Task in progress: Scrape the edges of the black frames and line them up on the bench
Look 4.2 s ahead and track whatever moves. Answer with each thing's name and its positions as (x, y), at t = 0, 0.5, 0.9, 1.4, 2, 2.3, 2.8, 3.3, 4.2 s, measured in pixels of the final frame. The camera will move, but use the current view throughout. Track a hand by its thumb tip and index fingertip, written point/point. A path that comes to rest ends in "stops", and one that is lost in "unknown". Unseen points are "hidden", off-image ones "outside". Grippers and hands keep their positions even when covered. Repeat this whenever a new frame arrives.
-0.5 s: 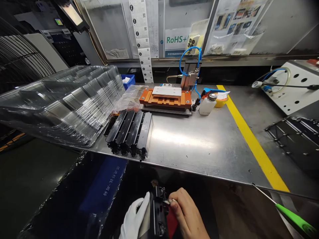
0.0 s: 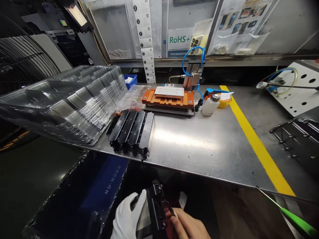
black rectangular frame with grey panel: (151, 214) (151, 213) (148, 208) (132, 203) (132, 205) (132, 206) (135, 209) (134, 205) (137, 203)
metal scraping knife: (172, 209) (173, 217) (176, 215) (169, 212) (175, 205) (181, 204) (181, 202) (173, 216) (169, 216)
left hand: (136, 215)/(138, 193) (137, 218)/(140, 191) (141, 217)/(143, 187) (129, 201)/(149, 182) (129, 209)/(150, 185) (129, 214)/(152, 188) (130, 217)/(156, 198) (131, 212)/(154, 188) (132, 208)/(154, 186)

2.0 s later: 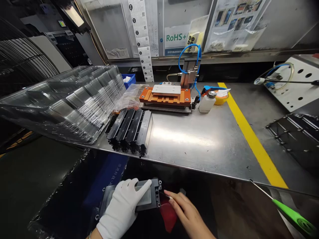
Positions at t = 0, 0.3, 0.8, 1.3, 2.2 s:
metal scraping knife: (172, 199) (177, 198) (177, 196) (169, 209) (166, 209)
left hand: (128, 203)/(148, 180) (128, 207)/(149, 184) (128, 210)/(154, 192) (130, 206)/(151, 184) (130, 202)/(151, 181)
right hand: (170, 199)/(163, 192) (173, 199)/(165, 189) (174, 198)/(165, 190) (166, 206)/(168, 226) (163, 205)/(161, 219)

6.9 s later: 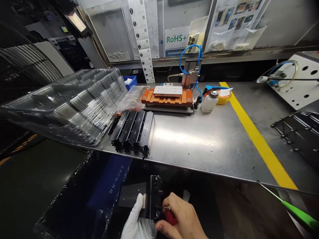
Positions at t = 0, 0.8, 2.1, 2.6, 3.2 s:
black rectangular frame with grey panel: (140, 197) (137, 195) hidden (120, 200) (125, 192)
metal scraping knife: (168, 208) (165, 205) (170, 197) (193, 192) (194, 185)
right hand: (158, 229)/(164, 215) (159, 208)/(164, 209) (166, 201)/(161, 200) (159, 200)/(166, 196) (158, 211)/(171, 203)

